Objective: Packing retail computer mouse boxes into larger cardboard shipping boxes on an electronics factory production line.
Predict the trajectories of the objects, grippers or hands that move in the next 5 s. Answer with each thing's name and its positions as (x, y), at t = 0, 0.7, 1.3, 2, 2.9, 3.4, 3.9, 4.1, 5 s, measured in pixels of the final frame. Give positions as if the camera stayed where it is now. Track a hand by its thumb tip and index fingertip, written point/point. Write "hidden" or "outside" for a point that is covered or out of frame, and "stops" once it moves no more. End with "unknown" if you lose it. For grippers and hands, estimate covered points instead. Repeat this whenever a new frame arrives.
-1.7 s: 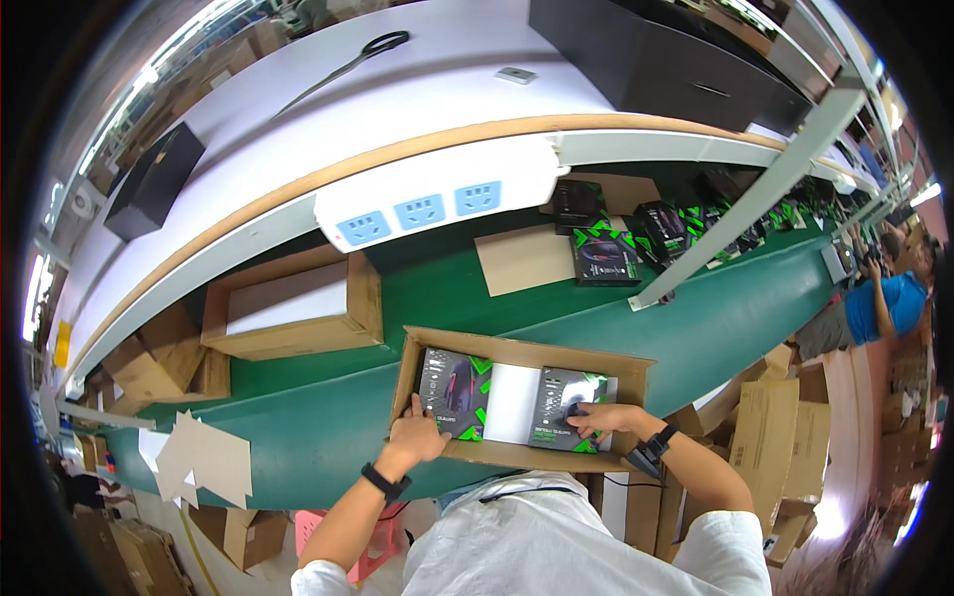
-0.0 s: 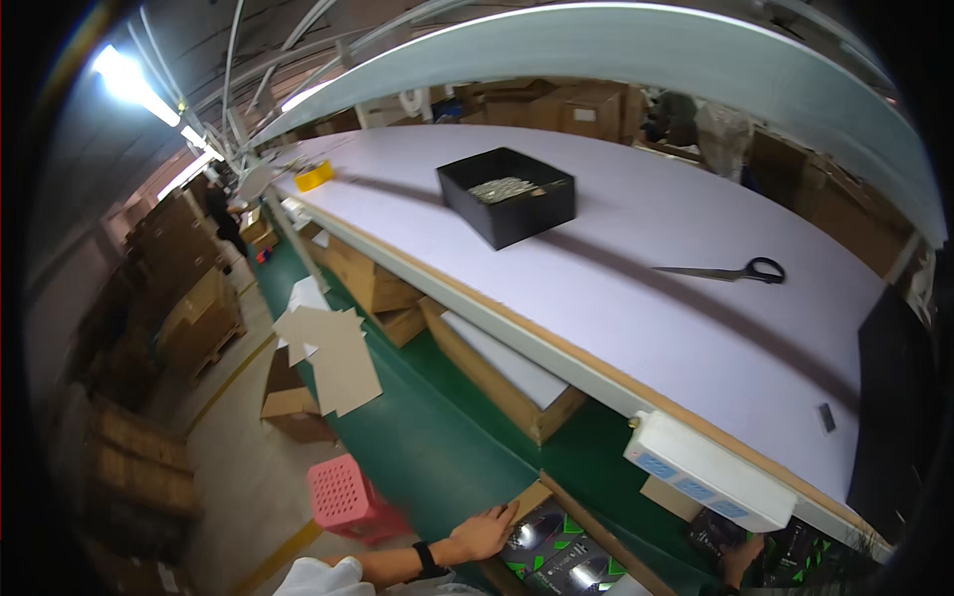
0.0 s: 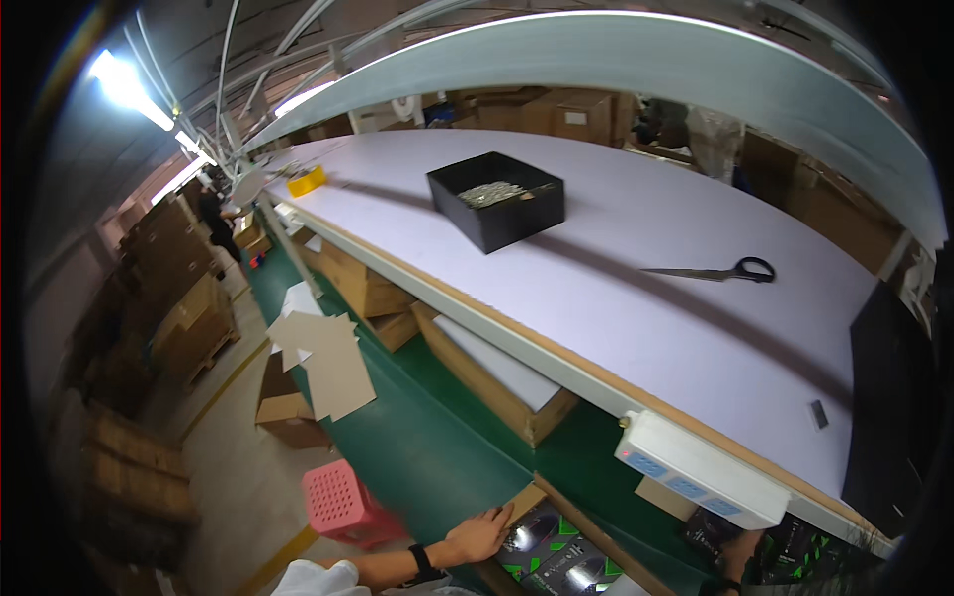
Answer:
open cardboard shipping box: (574, 548) (588, 575) (589, 582) (597, 584) (579, 593) outside outside outside (594, 592)
black and green mouse box: (775, 554) (705, 566) outside outside outside stops
left hand: (516, 532)/(518, 505) (515, 531)/(519, 506) (518, 526)/(522, 503) (525, 528)/(528, 505) (506, 521)/(514, 498) (539, 482)/(530, 478) (559, 593)/(570, 594) (513, 545)/(520, 542) (517, 534)/(516, 531)
right hand: (720, 541)/(750, 526) (702, 573)/(734, 550) outside outside outside (743, 566)/(770, 565) (754, 567)/(771, 568) unknown

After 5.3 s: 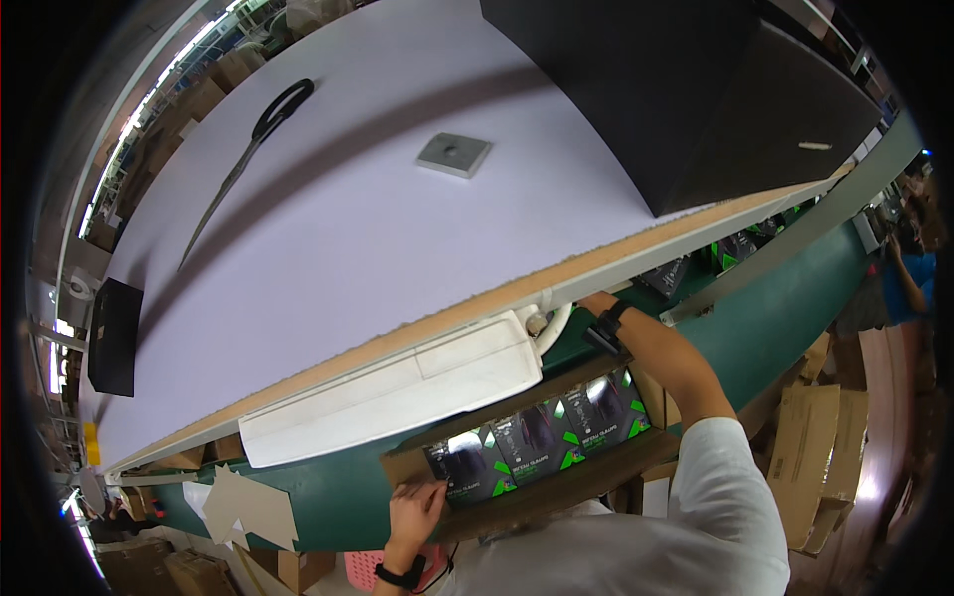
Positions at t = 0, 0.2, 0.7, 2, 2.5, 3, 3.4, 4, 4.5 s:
black and green mouse box: hidden hidden hidden (445, 534) (454, 501) (453, 497) stops
black and green mouse box: hidden hidden hidden (676, 371) (581, 443) (607, 435) stops
black and green mouse box: hidden hidden hidden hidden (635, 275) (635, 275) (666, 273) (591, 283) (635, 385)
white and tan divider sheet: (547, 298) (547, 298) (547, 298) (547, 298) (547, 298) (547, 298) (547, 298) (547, 298) (382, 412)
left hand: (440, 490)/(438, 488) (394, 465)/(398, 458) (382, 337)/(384, 324) (405, 497)/(410, 468) (438, 480)/(410, 454) (455, 497)/(445, 479) (344, 353)/(349, 341) (487, 213)/(488, 199) (381, 460)/(376, 454)
right hand: (529, 297)/(537, 270) (527, 282)/(535, 255) (521, 268)/(535, 243) (707, 327)/(683, 304) (604, 411)/(615, 377) (610, 382)/(599, 369) (617, 282)/(632, 280) (603, 287)/(629, 278) (698, 370)/(674, 353)

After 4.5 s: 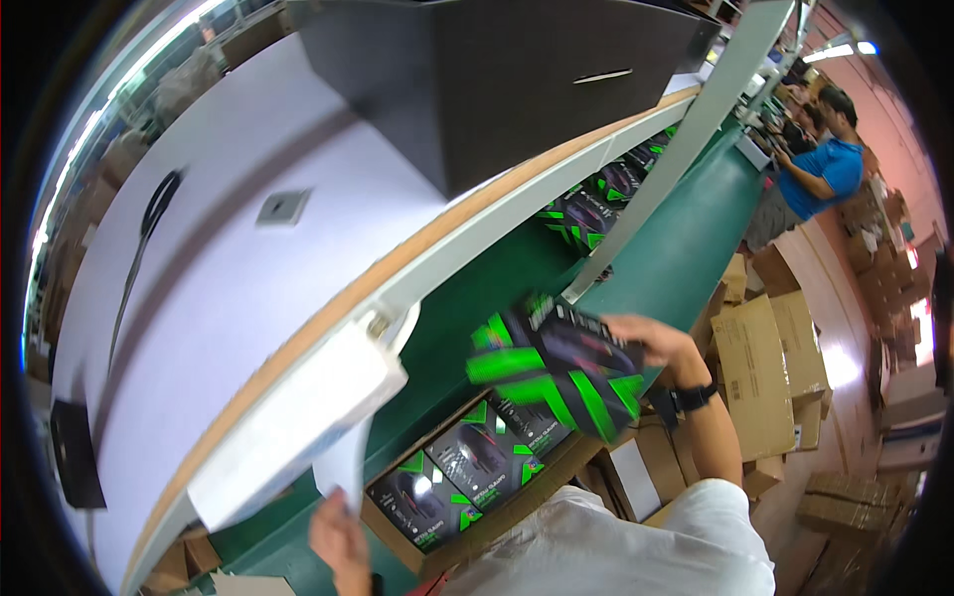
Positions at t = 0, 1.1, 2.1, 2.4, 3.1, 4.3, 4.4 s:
open cardboard shipping box: (470, 480) (487, 449) (307, 413) stops
open cardboard shipping box: hidden hidden (663, 482) (663, 482) (647, 493) (518, 489) (512, 483)
white and tan divider sheet: (343, 459) (481, 455) (296, 426) stops
left hand: (354, 502)/(348, 496) (426, 542)/(395, 526) (393, 542)/(390, 535) (389, 546)/(389, 538) (377, 537)/(375, 530) (440, 522)/(448, 509) (450, 525)/(458, 511)
right hand: (611, 332)/(586, 327) (575, 401)/(571, 375) (623, 436)/(624, 427) (700, 451)/(710, 452) (600, 492)/(595, 493) (500, 548)/(490, 534) (498, 537)/(487, 524)

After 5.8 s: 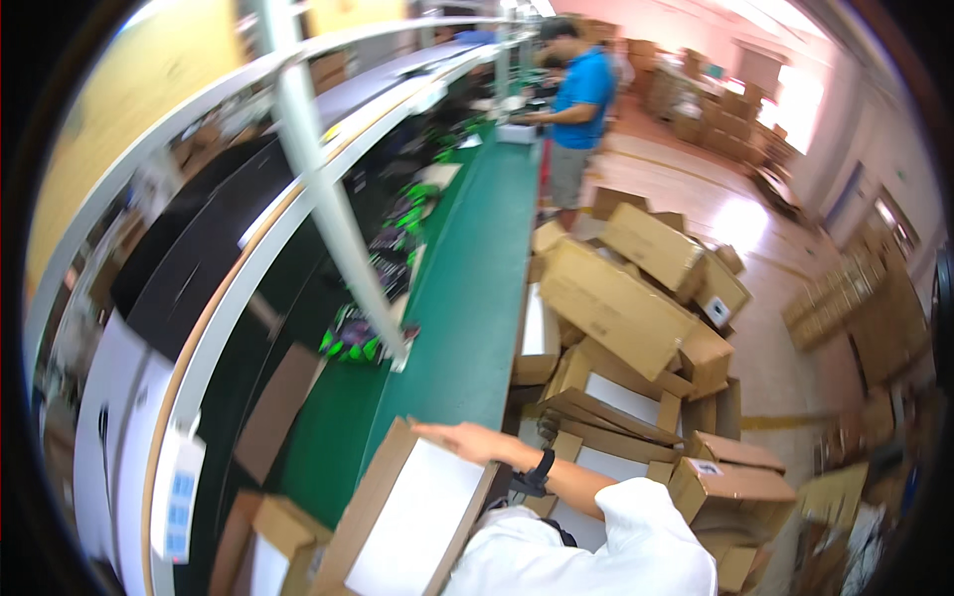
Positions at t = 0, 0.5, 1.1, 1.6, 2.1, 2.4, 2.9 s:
open cardboard shipping box: (410, 514) (431, 536) (441, 542) (400, 531) stops
black and green mouse box: (355, 335) (355, 335) (378, 326) (290, 436) (399, 583) (404, 569) (392, 572)
black and green mouse box: hidden hidden hidden (318, 333) (368, 326) (379, 345) (378, 376)
left hand: outside outside outside (341, 530)/(304, 513) outside (387, 582)/(377, 580) (439, 566)/(429, 554)
right hand: (452, 444)/(415, 425) (410, 393)/(405, 398) (386, 352)/(366, 321) (351, 473)/(308, 433) (378, 336)/(387, 311) (381, 360)/(391, 324) (371, 377)/(389, 347)

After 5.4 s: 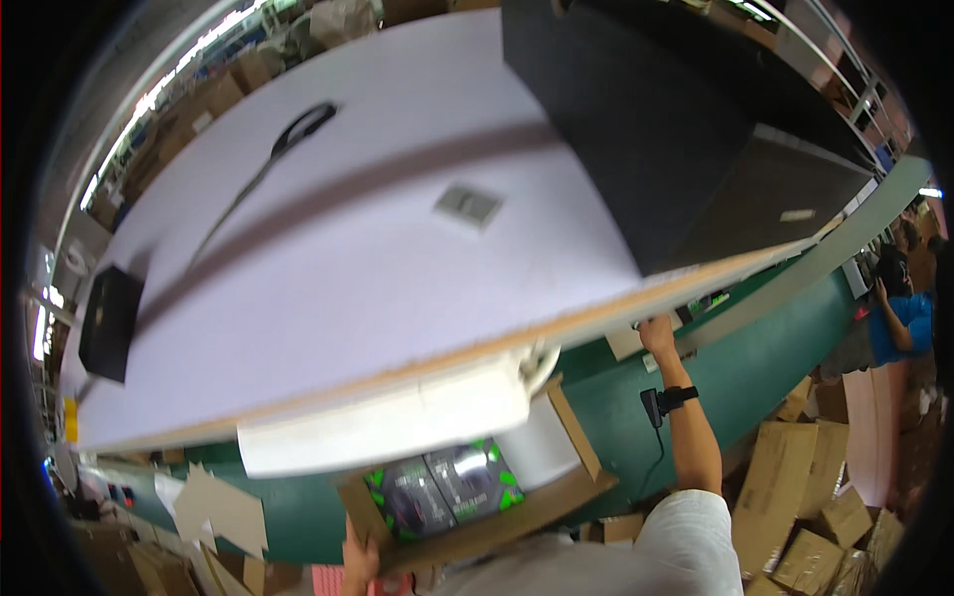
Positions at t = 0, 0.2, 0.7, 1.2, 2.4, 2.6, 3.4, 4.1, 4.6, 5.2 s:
open cardboard shipping box: (474, 480) (479, 471) (480, 479) (470, 484) (494, 497) (495, 496) (502, 496) (494, 498) (491, 499) (497, 489)
black and green mouse box: hidden (620, 380) (545, 451) (538, 447) (574, 461) (575, 463) (573, 459) (579, 462) (564, 497) (564, 497)
left hand: (367, 538)/(348, 508) (375, 529)/(356, 497) (379, 520)/(359, 488) (386, 519)/(362, 487) (386, 517)/(367, 484) (391, 515)/(370, 484) (393, 512)/(375, 482) (391, 510)/(381, 493) stops
right hand: (635, 309)/(644, 297) (635, 422)/(638, 376) (567, 488)/(584, 452) (537, 443)/(560, 430) (588, 461)/(612, 439) (589, 465)/(612, 437) (584, 481)/(601, 429) (576, 494)/(601, 442) (606, 504)/(624, 489) (631, 484)/(641, 486)

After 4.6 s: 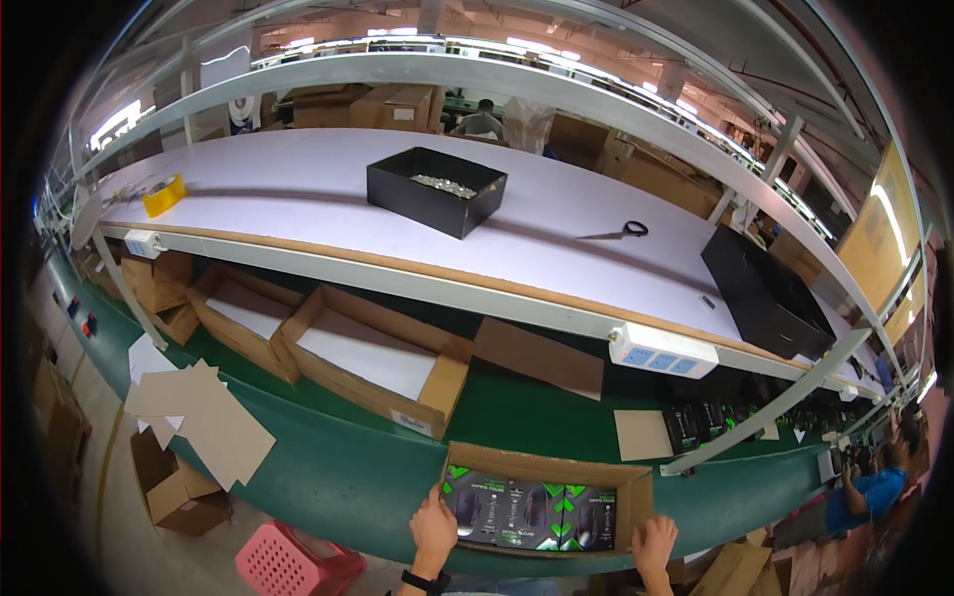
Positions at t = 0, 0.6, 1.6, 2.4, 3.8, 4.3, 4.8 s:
open cardboard shipping box: (544, 510) (549, 511) (559, 512) (562, 513) (634, 476) stops
black and green mouse box: (683, 428) (683, 428) (683, 428) (683, 428) (668, 428) (611, 421) hidden
left hand: (443, 504)/(437, 486) (438, 498)/(434, 481) (441, 493)/(433, 483) (431, 495)/(425, 482) (436, 498)/(412, 488) (423, 517)/(398, 507) (409, 526)/(390, 512)
right hand: (627, 531)/(639, 524) (634, 532)/(637, 539) (628, 531)/(632, 536) (633, 532)/(633, 543) (650, 448)/(679, 445) (596, 441)/(612, 437) (667, 439)/(695, 441)

